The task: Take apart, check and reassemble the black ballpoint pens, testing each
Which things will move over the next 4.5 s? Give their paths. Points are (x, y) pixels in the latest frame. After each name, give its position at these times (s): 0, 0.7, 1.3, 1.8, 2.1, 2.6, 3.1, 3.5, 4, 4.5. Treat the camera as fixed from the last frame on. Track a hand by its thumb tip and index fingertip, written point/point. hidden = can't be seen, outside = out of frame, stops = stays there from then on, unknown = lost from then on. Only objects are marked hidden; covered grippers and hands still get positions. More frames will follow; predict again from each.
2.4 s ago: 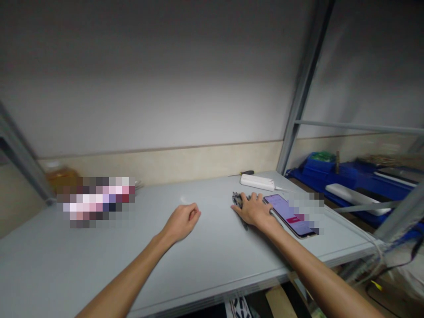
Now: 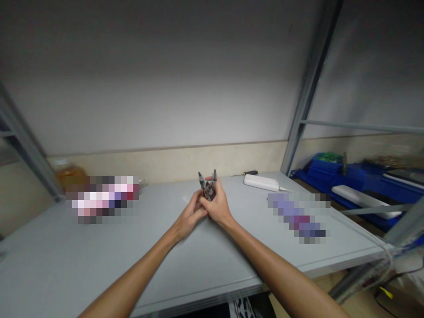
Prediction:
bunch of black ballpoint pens: (209, 189) (211, 189) (206, 192) (205, 194) (204, 194) (199, 200) (197, 202) (189, 212) (167, 211) (156, 217)
left hand: (207, 210)/(209, 190) (220, 193)/(216, 187) (217, 188)/(211, 185) (218, 191)/(210, 181) (218, 191)/(210, 183) (215, 193)/(207, 188) (208, 195)/(202, 188) (201, 196)/(198, 189) (180, 209)/(176, 199) (184, 206)/(172, 199)
right hand: (202, 197)/(206, 181) (202, 198)/(210, 179) (195, 210)/(196, 189) (195, 211)/(194, 192) (194, 211)/(193, 193) (189, 221)/(190, 195) (189, 230)/(193, 207) (189, 225)/(194, 213) (190, 218)/(195, 211) (189, 222)/(194, 211)

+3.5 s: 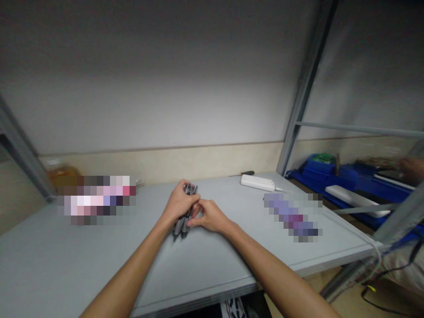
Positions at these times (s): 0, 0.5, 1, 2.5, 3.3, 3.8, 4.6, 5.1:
bunch of black ballpoint pens: (185, 212) (164, 211) (154, 218) (148, 219) stops
black ballpoint pen: hidden hidden hidden (177, 221) (172, 222) (187, 216) (201, 204) (209, 204)
left hand: (198, 196)/(195, 189) (177, 209)/(173, 199) (181, 207)/(169, 199) (171, 214)/(166, 201) (172, 215)/(167, 201) (165, 218)/(162, 201) (193, 208)/(195, 204) (199, 206)/(200, 204)
right hand: (186, 225)/(191, 214) (187, 219)/(192, 211) (186, 222)/(190, 212) (192, 215)/(190, 213) (188, 216)/(184, 214) (200, 210)/(198, 208) (209, 201)/(208, 207) (216, 204)/(214, 209)

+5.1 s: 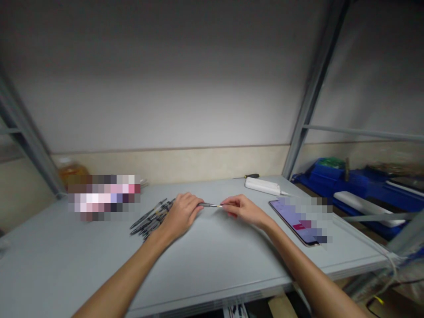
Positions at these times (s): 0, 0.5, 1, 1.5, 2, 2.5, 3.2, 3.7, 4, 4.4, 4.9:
black ballpoint pen: (215, 206) (216, 217) (214, 210) (213, 208) (212, 202) (213, 200) (214, 198) (213, 197) (213, 194) stops
left hand: (204, 207)/(205, 206) (214, 218)/(210, 222) (211, 215)/(213, 213) (209, 210)/(209, 209) (201, 200)/(200, 205) (197, 195)/(194, 210) (202, 200)/(200, 197) (193, 192)/(187, 208) stops
right hand: (222, 207)/(219, 211) (216, 216)/(222, 219) (219, 207)/(222, 211) (217, 207)/(222, 209) (218, 205)/(218, 200) (223, 200)/(221, 199) (224, 198)/(223, 195) (226, 197)/(224, 194) (234, 190)/(233, 188) stops

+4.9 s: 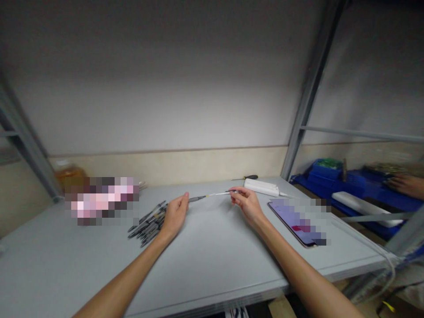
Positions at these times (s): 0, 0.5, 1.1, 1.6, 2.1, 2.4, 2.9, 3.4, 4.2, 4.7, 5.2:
black ballpoint pen: (211, 195) (212, 197) (212, 204) (212, 202) (212, 202) (213, 200) (212, 201) (213, 205) (212, 208) (214, 206) (246, 198)
left hand: (188, 194)/(184, 208) (191, 194)/(187, 210) (200, 204)/(198, 205) (200, 203)/(197, 204) (199, 203)/(196, 203) (199, 202)/(196, 203) (200, 203)/(196, 204) (200, 208)/(200, 209) (204, 209)/(204, 218) (205, 211)/(207, 213) (197, 213)/(199, 212)
right hand: (230, 193)/(229, 190) (227, 195)/(226, 193) (221, 196)/(225, 215) (222, 196)/(226, 212) (225, 193)/(226, 211) (221, 201)/(223, 206) (222, 197)/(224, 209) (222, 201)/(230, 212) (220, 202)/(221, 210) (222, 198)/(228, 207) (252, 171)/(248, 183)

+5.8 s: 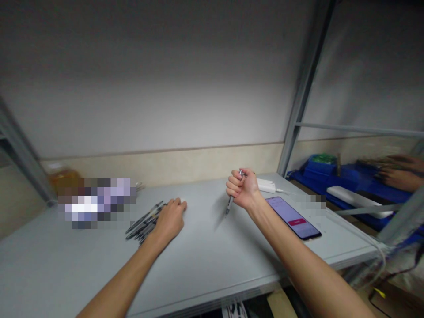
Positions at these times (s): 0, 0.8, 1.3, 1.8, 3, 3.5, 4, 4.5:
black ballpoint pen: (234, 192) (232, 192) (233, 193) (232, 205) (248, 208) (262, 205) (265, 204) hidden
left hand: (175, 215)/(185, 211) (174, 213)/(184, 210) (176, 210)/(184, 210) (176, 210)/(180, 209) (178, 212)/(182, 212) (180, 213)/(184, 211) (182, 214)/(187, 213) (183, 219)/(191, 214)
right hand: (239, 167)/(243, 179) (240, 166)/(243, 178) (242, 164)/(243, 178) (226, 186)/(223, 186) (247, 207)/(250, 210) (265, 205)/(265, 206) (267, 206)/(267, 203) (259, 207)/(260, 206)

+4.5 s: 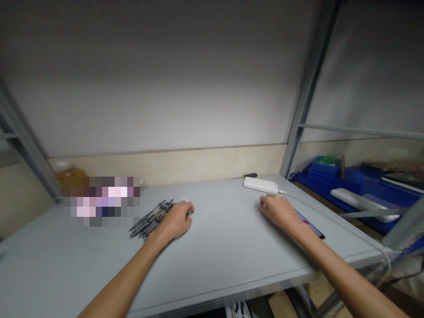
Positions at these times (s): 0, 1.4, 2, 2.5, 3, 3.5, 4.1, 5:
black ballpoint pen: (188, 213) (215, 205) (217, 215) (212, 210) (219, 212) (214, 211) (215, 206) (216, 197)
left hand: (186, 218)/(194, 213) (201, 206)/(201, 206) (209, 216)/(212, 215) (205, 210)/(205, 212) (215, 212)/(212, 222) (209, 212)/(210, 212) (208, 204)/(209, 208) (203, 200)/(201, 197)
right hand: (262, 208)/(262, 207) (227, 202)/(229, 194) (212, 221)/(221, 230) (216, 205)/(219, 211) (223, 204)/(227, 209) (221, 207)/(225, 210) (218, 207)/(223, 206) (223, 196)/(224, 198)

